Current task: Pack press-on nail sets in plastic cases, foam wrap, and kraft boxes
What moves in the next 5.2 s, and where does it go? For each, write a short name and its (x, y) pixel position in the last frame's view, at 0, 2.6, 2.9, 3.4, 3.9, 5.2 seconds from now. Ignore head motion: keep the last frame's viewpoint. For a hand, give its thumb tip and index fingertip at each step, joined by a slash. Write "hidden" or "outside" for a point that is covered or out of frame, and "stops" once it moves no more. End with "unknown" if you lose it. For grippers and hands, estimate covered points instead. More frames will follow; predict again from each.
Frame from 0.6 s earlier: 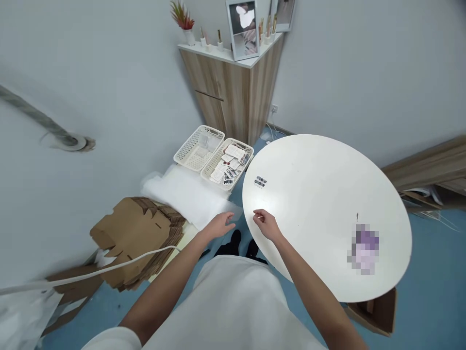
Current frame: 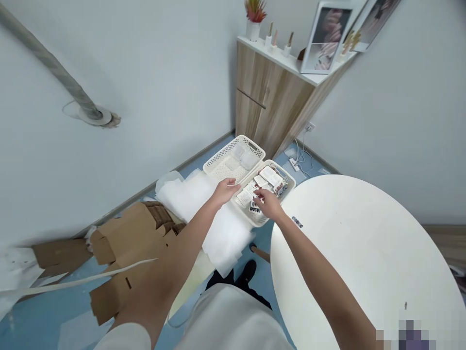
clear plastic hinged case: hidden (228, 166) (227, 169) (245, 179) (336, 305) outside
right hand: (256, 200)/(253, 193) (232, 166)/(234, 162) (233, 170)/(233, 162) (254, 178)/(255, 175) (360, 317)/(351, 299) outside

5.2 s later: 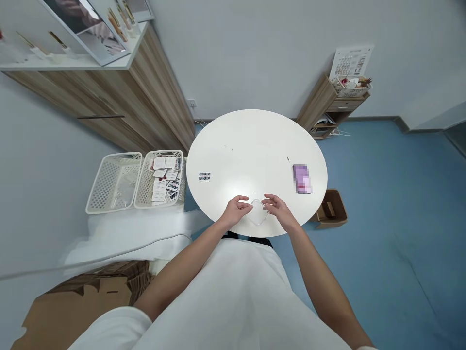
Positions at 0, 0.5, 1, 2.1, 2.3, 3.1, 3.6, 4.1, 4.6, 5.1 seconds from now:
clear plastic hinged case: (257, 211) (266, 202) (270, 202) (270, 197) (268, 202) (272, 202) (273, 202) (274, 197) (270, 202) (270, 199)
left hand: (253, 207)/(249, 200) (261, 204)/(258, 199) (265, 203)/(262, 200) (268, 204)/(264, 198) (267, 204)/(263, 195) (272, 217)/(266, 192) (273, 214)/(267, 193) (273, 211)/(266, 189) (265, 205)/(263, 201) (264, 208)/(261, 203)
right hand: (266, 205)/(265, 197) (276, 200)/(276, 195) (280, 200)/(277, 194) (278, 205)/(278, 194) (278, 213)/(279, 194) (283, 216)/(279, 201) (281, 213)/(280, 200) (281, 207)/(280, 193) (282, 203)/(279, 195) (281, 190)/(275, 186)

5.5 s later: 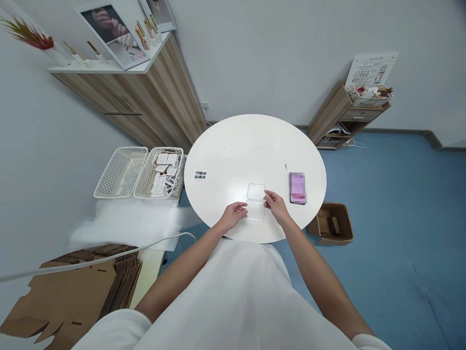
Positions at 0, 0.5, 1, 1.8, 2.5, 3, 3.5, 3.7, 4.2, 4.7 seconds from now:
card of dark press-on nails: (200, 175) (200, 175) (200, 175) (200, 175) (200, 175) (200, 175) (200, 176) (201, 176) (200, 182) (216, 191)
left hand: (248, 212)/(247, 207) (246, 211)/(245, 207) (247, 210)/(248, 206) (247, 214)/(244, 205) (229, 213)/(226, 206) (195, 189)/(195, 181) (195, 181)/(196, 169) (195, 181)/(198, 171) (196, 187)/(197, 174) (211, 199)/(213, 181)
right hand: (266, 196)/(264, 191) (265, 208)/(264, 202) (261, 213)/(261, 204) (260, 215)/(262, 205) (258, 213)/(261, 199) (219, 195)/(221, 184) (204, 182)/(208, 171) (205, 183)/(207, 173) (203, 187)/(207, 173) (220, 200)/(225, 183)

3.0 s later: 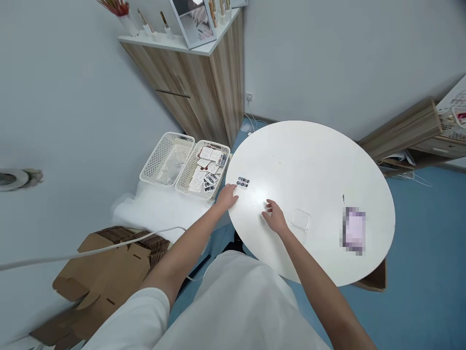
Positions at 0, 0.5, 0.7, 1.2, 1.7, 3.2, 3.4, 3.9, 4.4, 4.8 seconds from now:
card of dark press-on nails: (243, 182) (243, 183) (243, 183) (243, 191) (266, 211) (297, 237) stops
left hand: (237, 198)/(238, 188) (237, 187)/(239, 174) (236, 187)/(241, 176) (238, 195)/(241, 181) (257, 219)/(263, 199) (290, 244)/(295, 228) (289, 244)/(294, 228) (288, 243)/(293, 227) (289, 245)/(289, 223) (286, 242)/(283, 228)
right hand: (264, 214)/(267, 201) (246, 191)/(251, 179) (247, 191)/(249, 181) (245, 198)/(251, 182) (267, 223)/(277, 205) (301, 249)/(305, 232) (300, 249)/(304, 232) (300, 248)/(304, 231) (302, 251)/(308, 229) (310, 247)/(311, 232)

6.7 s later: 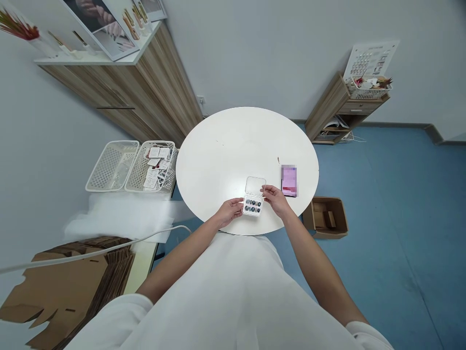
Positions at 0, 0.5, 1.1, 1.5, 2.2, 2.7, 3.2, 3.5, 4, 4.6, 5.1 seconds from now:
clear plastic hinged case: (253, 199) (251, 202) (251, 204) (253, 203) (253, 202) (253, 203) (250, 203) (244, 202) (222, 191) (195, 171) (193, 167)
card of dark press-on nails: (253, 206) (251, 203) (251, 205) (253, 204) (253, 202) (253, 203) (250, 203) (244, 201) (221, 190) (194, 171) (192, 167)
left hand: (244, 205)/(245, 201) (244, 202)/(246, 200) (246, 209)/(245, 200) (246, 208)/(245, 198) (247, 208)/(246, 197) (246, 219)/(244, 190) (245, 216)/(246, 194) (240, 213)/(241, 193) (217, 200)/(217, 180) (191, 180)/(189, 166) (190, 175)/(188, 162)
right hand: (264, 193)/(263, 188) (262, 200)/(260, 196) (261, 206)/(262, 200) (260, 206)/(262, 203) (260, 207)/(264, 201) (262, 207)/(264, 202) (259, 209)/(260, 200) (252, 216)/(254, 196) (227, 201)/(226, 188) (199, 179)/(198, 169) (196, 173)/(196, 165)

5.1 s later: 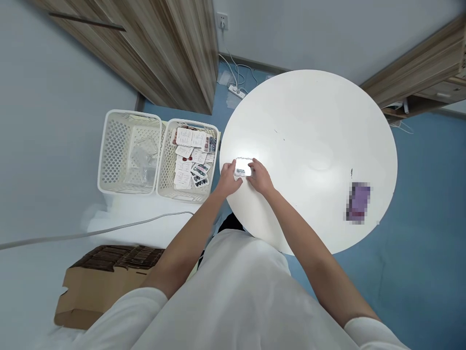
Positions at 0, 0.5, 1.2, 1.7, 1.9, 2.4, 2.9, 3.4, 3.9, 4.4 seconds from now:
left hand: (240, 179)/(236, 159) (240, 180)/(235, 159) (242, 185)/(232, 162) (245, 202)/(233, 183) (252, 214)/(243, 199) (264, 240)/(256, 227) (246, 257)/(236, 244) (224, 252)/(217, 240) (194, 236)/(189, 228) (198, 241)/(190, 230)
right hand: (248, 178)/(248, 165) (248, 178)/(248, 166) (247, 190)/(256, 168) (279, 226)/(284, 212) (284, 234)/(286, 217) (298, 244)/(293, 232) (279, 244)/(273, 233) (251, 248)/(247, 236) (213, 236)/(213, 224) (188, 231)/(179, 221)

